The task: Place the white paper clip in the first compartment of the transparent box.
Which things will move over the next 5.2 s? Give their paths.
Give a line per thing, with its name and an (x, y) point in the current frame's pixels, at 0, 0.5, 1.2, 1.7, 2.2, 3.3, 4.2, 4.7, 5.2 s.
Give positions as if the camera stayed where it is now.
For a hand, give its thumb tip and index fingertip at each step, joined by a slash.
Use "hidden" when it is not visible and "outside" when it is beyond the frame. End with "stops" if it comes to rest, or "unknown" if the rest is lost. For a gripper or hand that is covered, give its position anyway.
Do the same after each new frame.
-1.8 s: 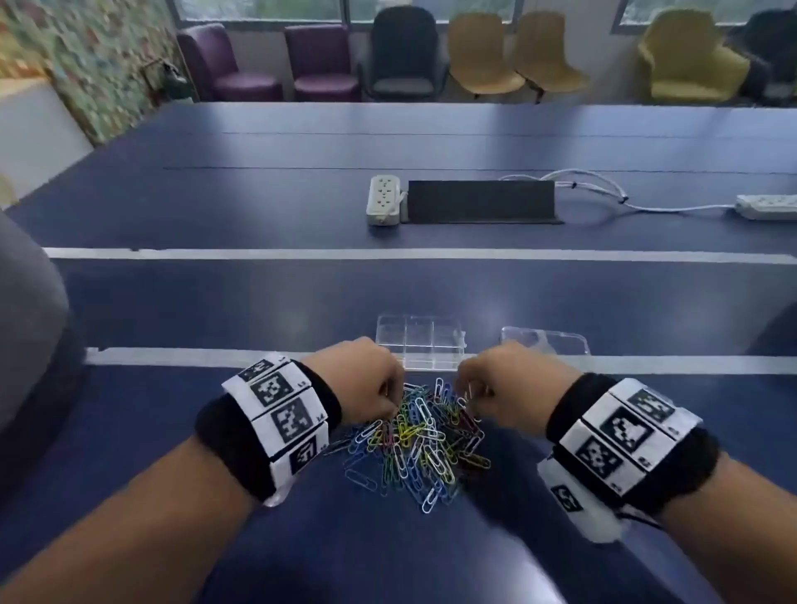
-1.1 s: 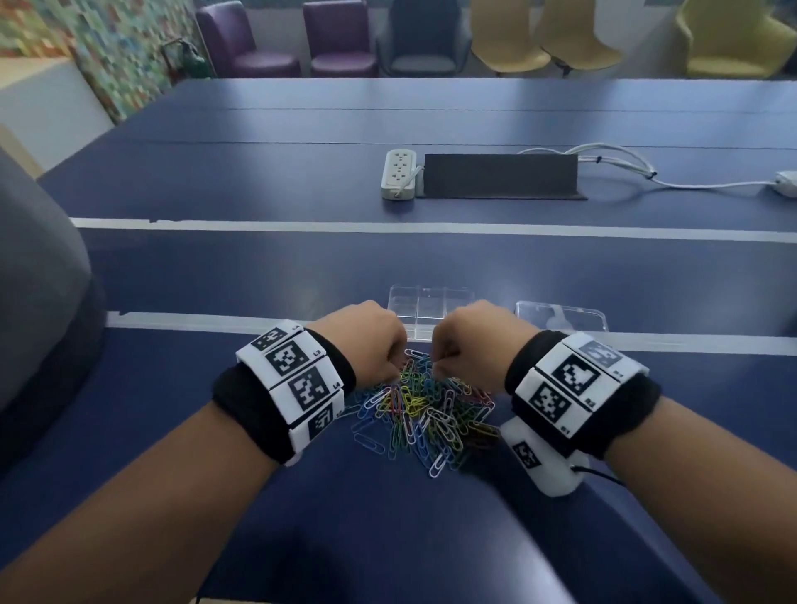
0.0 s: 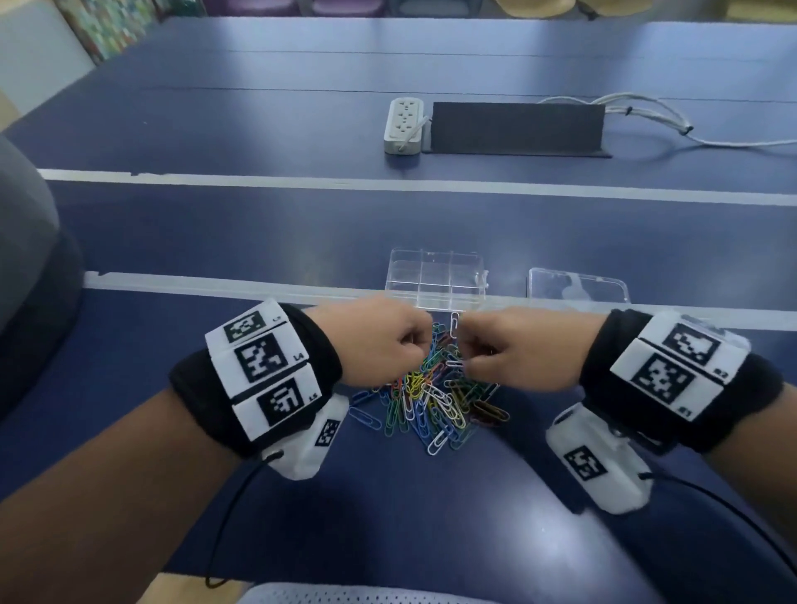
white paper clip: hidden hidden hidden hidden hidden hidden (455, 320) (489, 317) (526, 313)
left hand: (419, 343)/(421, 357) (439, 382)/(440, 388) (435, 251)/(435, 240) (430, 244)/(443, 198) (418, 246)/(414, 239) (381, 307)/(401, 312) (396, 304)/(399, 312) (417, 255)/(442, 251) (437, 234)/(447, 237)
right hand: (459, 365)/(478, 362) (496, 355)/(465, 365) (451, 253)/(437, 244) (449, 230)/(438, 208) (448, 233)/(423, 228) (406, 310)/(413, 309) (446, 323)/(428, 314) (459, 306)/(465, 309) (509, 304)/(488, 315)

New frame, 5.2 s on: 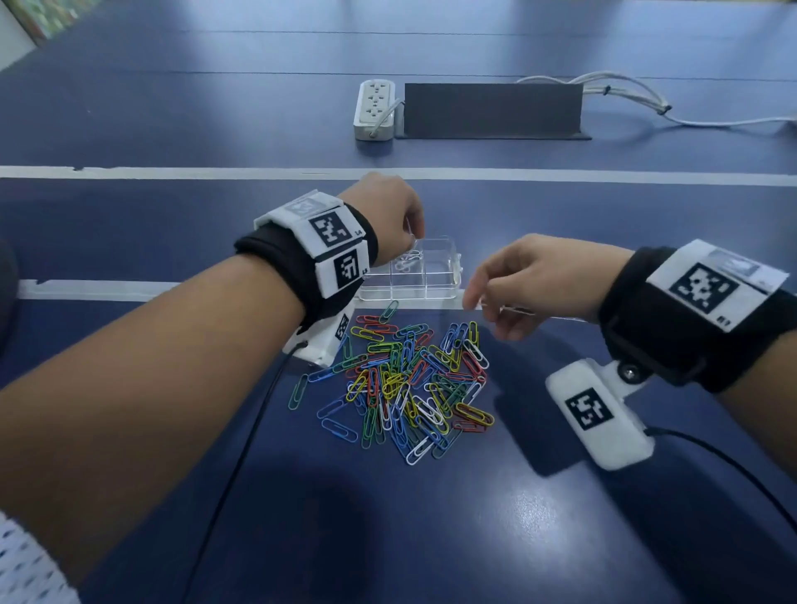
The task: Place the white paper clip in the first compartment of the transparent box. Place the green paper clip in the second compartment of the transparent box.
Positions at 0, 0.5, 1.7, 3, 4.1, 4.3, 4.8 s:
bunch of white paper clips: hidden hidden hidden hidden (429, 386) (450, 361) (482, 371)
white paper clip: (508, 309) (476, 322) hidden hidden hidden hidden hidden
left hand: (412, 227)/(423, 229) (406, 222)/(418, 220) (384, 318)/(381, 315) (402, 386)/(424, 381) (391, 405)/(395, 392) (393, 383)/(391, 392) (371, 362)/(388, 378)
right hand: (490, 299)/(468, 312) (469, 347)/(462, 339) (422, 267)/(403, 277) (448, 360)/(454, 364) (438, 384)/(448, 394) (459, 369)/(441, 365) (451, 392)/(453, 395)

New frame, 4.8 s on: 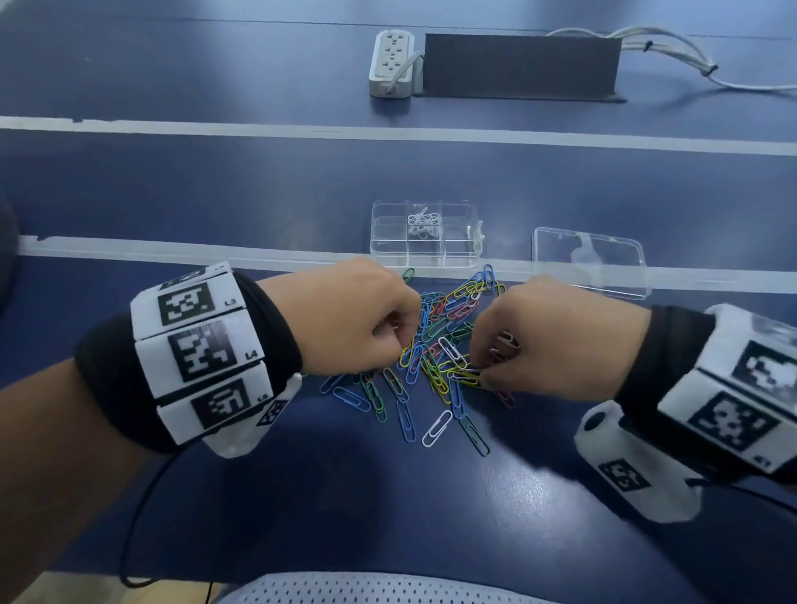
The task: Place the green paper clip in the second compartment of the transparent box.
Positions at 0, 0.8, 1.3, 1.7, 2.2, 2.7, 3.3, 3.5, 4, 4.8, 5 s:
bunch of white paper clips: (504, 345) (508, 344) (540, 329) (525, 318) (506, 271) (485, 223) (454, 192) (449, 183) (425, 218) hidden hidden
white paper clip: hidden (448, 365) (455, 328) (433, 279) (421, 269) (422, 193) hidden hidden hidden hidden hidden
left hand: (388, 331)/(405, 349) (467, 359)/(478, 350) (449, 314)/(449, 323) (421, 272)/(452, 289) (433, 282)/(435, 287) (423, 188)/(444, 178) (420, 186)/(447, 131) (415, 187)/(440, 135) (404, 188)/(425, 141) (409, 312)/(413, 302) (377, 332)/(397, 309)
right hand: (471, 365)/(472, 368) (504, 363)/(494, 348) (477, 321)/(515, 326) (486, 345)/(504, 345) (502, 295)/(525, 322) (441, 203)/(452, 223) (426, 177)/(436, 185) (420, 169)/(433, 170) (423, 161)/(413, 167) (482, 286)/(462, 298) (479, 293)/(472, 290)

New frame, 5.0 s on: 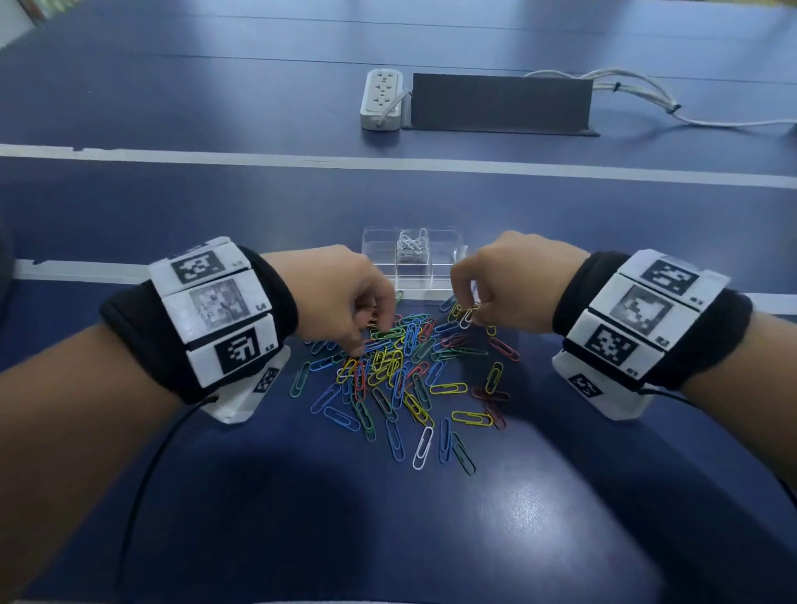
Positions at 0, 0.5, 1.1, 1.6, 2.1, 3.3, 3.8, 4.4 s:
white paper clip: (423, 447) (423, 447) (423, 447) (423, 447) (423, 447) (410, 229) hidden hidden
left hand: (368, 353)/(387, 331) (370, 362)/(363, 346) (352, 345)/(347, 345) (401, 226)/(414, 220) (410, 222)/(421, 223) (374, 323)/(360, 317) (366, 305)/(371, 303) (350, 326)/(342, 327)
right hand: (466, 315)/(458, 312) (460, 309)/(476, 313) (433, 292)/(406, 306) (446, 225)/(419, 228) (461, 224)/(439, 226) (413, 220)/(413, 224) (388, 282)/(368, 291) (410, 295)/(410, 301)

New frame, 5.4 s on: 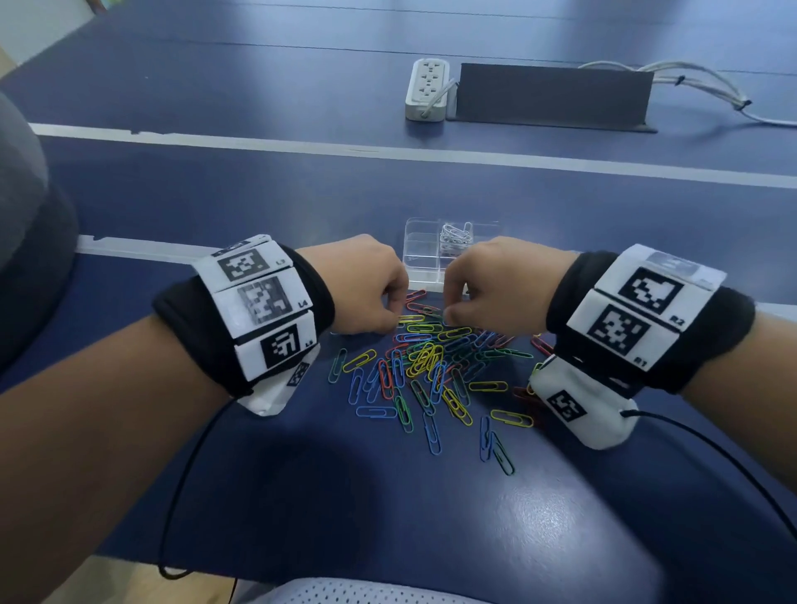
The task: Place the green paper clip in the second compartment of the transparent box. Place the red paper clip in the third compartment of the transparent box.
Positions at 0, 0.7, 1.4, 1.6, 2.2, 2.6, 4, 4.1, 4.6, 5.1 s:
green paper clip: hidden hidden hidden (412, 246) (422, 224) (420, 242) hidden hidden hidden hidden
left hand: (400, 314)/(395, 318) (395, 314)/(389, 318) (407, 267)/(414, 288) (414, 251)/(432, 258) (425, 213)/(443, 193) (424, 191)/(454, 143) (402, 322)/(391, 316) (395, 325)/(384, 317) (362, 345)/(315, 342) (338, 349)/(335, 352)
right hand: (436, 308)/(447, 312) (474, 291)/(447, 305) (455, 301)/(464, 309) (453, 311)/(467, 313) (451, 232)/(440, 223) (443, 207)/(436, 201) (432, 282)/(444, 283) (429, 241)/(435, 242) (417, 297)/(418, 312) (455, 315)/(445, 321)

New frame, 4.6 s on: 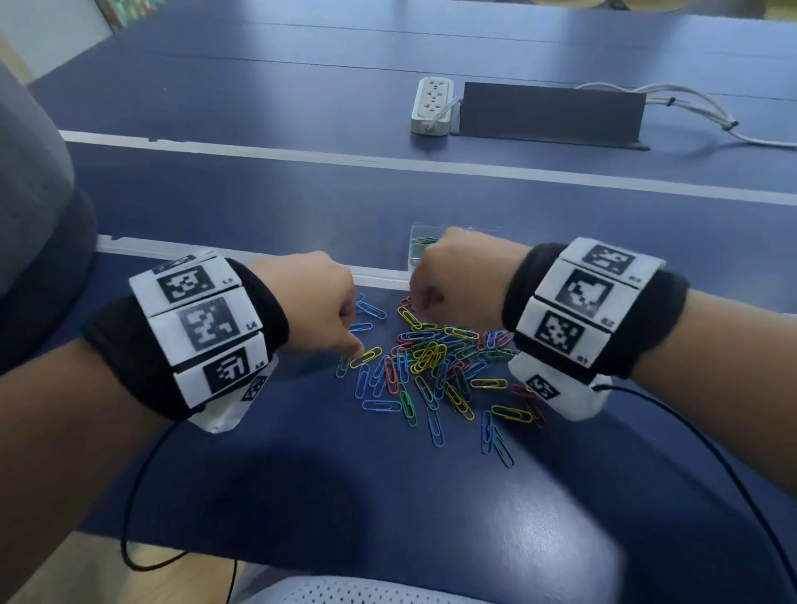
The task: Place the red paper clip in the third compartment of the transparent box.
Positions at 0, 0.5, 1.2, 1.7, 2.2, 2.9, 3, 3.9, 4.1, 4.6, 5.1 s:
left hand: (368, 343)/(323, 337) (344, 345)/(341, 348) (396, 291)/(386, 315) (436, 348)/(427, 338) (422, 311)/(410, 321) (434, 295)/(448, 321) (444, 301)/(446, 324) (467, 345)/(456, 332) (455, 339)/(444, 337) (427, 259)/(426, 260) (405, 222)/(419, 227)
right hand: (421, 296)/(421, 312) (456, 315)/(447, 321) (444, 320)/(466, 315) (431, 313)/(444, 316) (463, 299)/(441, 312) (501, 326)/(510, 335) (494, 313)/(515, 328) (499, 319)/(470, 335) (496, 302)/(467, 322) (448, 217)/(430, 210) (444, 190)/(416, 180)

